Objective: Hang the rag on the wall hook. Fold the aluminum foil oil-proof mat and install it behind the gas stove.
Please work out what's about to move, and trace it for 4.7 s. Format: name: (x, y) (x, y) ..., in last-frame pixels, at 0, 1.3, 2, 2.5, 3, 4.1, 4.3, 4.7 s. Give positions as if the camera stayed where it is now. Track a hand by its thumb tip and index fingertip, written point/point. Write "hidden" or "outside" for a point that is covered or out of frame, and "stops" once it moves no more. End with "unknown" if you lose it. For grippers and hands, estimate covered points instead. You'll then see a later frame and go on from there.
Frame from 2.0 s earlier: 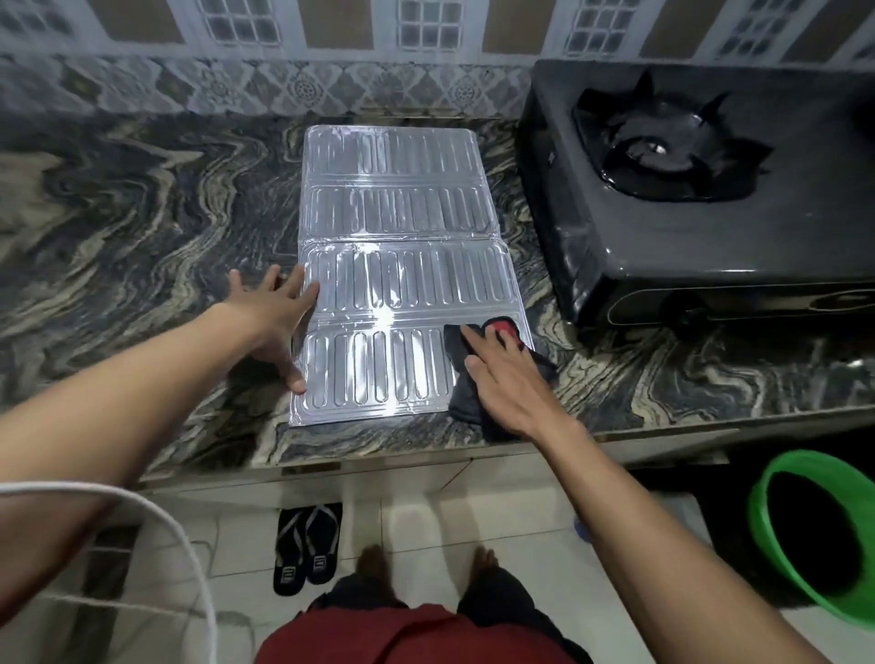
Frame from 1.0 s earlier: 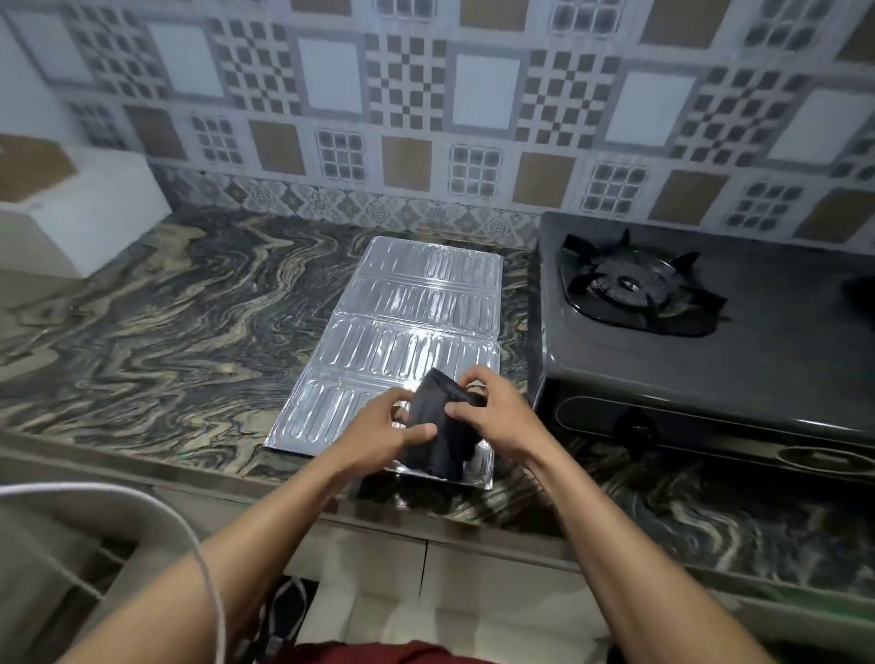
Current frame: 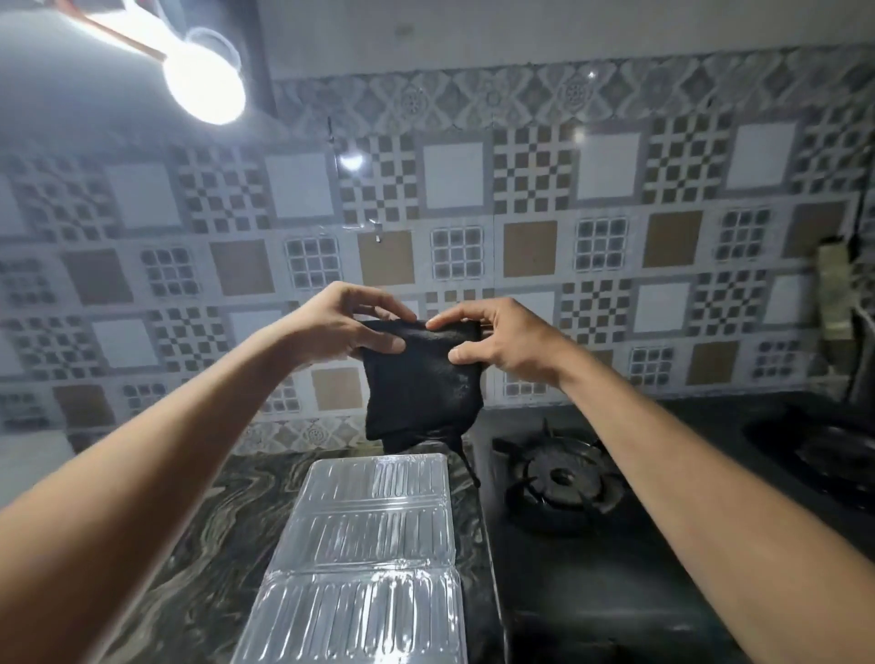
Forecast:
dark rag: (421, 381) (379, 262) (387, 261) (384, 257) stops
aluminum foil oil-proof mat: (366, 564) (366, 564) (366, 564) (366, 564) (366, 564) (379, 591) (377, 593) (371, 541)
left hand: (400, 347)/(411, 325) (367, 239)/(351, 230) (357, 250)/(364, 238) (365, 243)/(364, 231) (359, 327)/(332, 312) (303, 656)/(221, 646) (286, 637)/(226, 643) (271, 538)/(238, 526)
right hand: (453, 356)/(430, 328) (393, 240)/(383, 228) (409, 242)/(387, 231) (405, 238)/(394, 224) (382, 307)/(374, 280) (311, 550)/(269, 544) (310, 556)/(265, 552) (306, 475)/(294, 456)

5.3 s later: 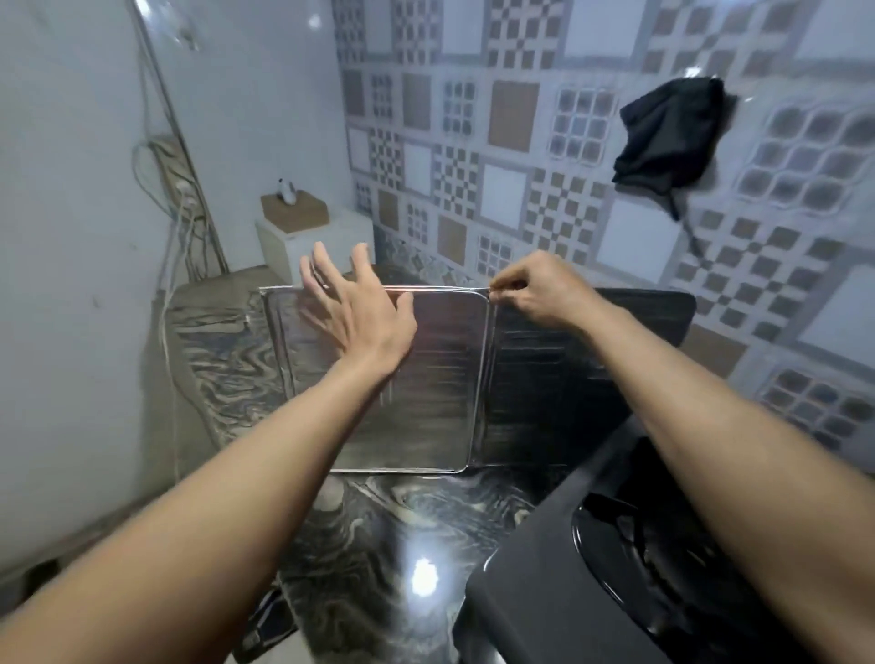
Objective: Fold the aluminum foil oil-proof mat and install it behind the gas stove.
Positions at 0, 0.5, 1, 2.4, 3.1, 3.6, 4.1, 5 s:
aluminum foil oil-proof mat: (458, 381) (459, 378) (478, 373) (610, 348) (712, 363) (751, 390) (811, 408) (758, 394)
left hand: (407, 295)/(364, 256) (453, 300)/(341, 308) (449, 293)/(374, 291) (507, 292)/(563, 258) (609, 302)/(640, 267) (645, 306)/(676, 271) (659, 346)/(708, 283) (657, 343)/(682, 294)
right hand: (492, 296)/(486, 289) (495, 297)/(474, 291) (535, 287)/(494, 279) (715, 293)/(662, 263) (840, 341)/(796, 291) (781, 343)/(792, 278) outside (695, 306)/(688, 278)

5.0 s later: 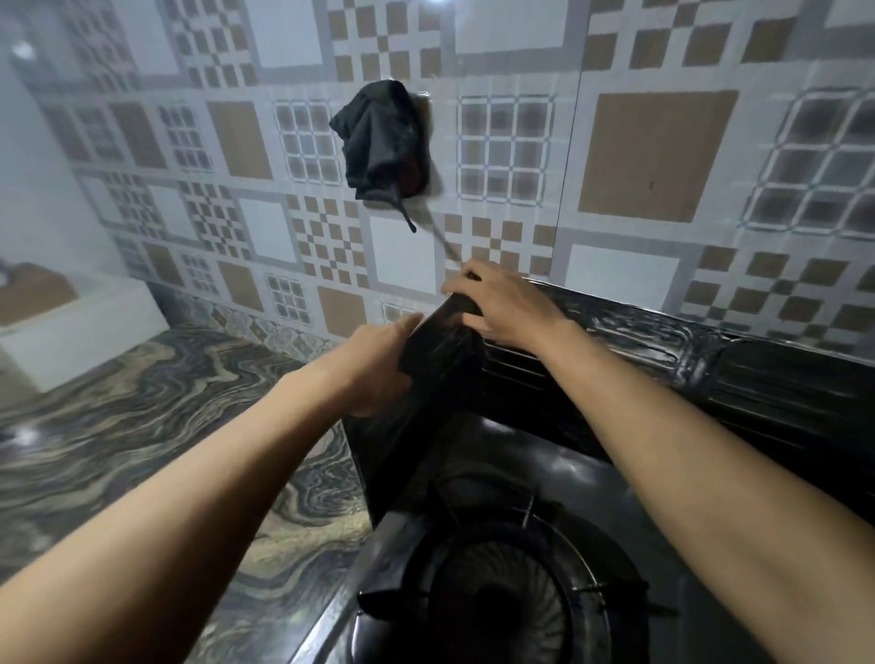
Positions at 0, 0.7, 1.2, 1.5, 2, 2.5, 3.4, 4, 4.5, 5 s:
aluminum foil oil-proof mat: (554, 376) (562, 377) (564, 374) (588, 381) (582, 376) (567, 368) stops
left hand: (412, 375)/(430, 312) (397, 391)/(430, 295) (402, 370)/(443, 299) (426, 367)/(440, 303) (447, 339)/(451, 305) (427, 363)/(455, 273) (466, 355)/(477, 268) (632, 377)/(593, 305) (664, 388)/(593, 306) (656, 393)/(592, 308)
right hand: (459, 316)/(446, 288) (440, 357)/(444, 269) (433, 361)/(444, 267) (512, 355)/(500, 293) (614, 367)/(586, 320) (585, 377)/(563, 301) (614, 373)/(611, 323) (701, 387)/(686, 329) (738, 415)/(708, 354) (695, 420)/(683, 365)

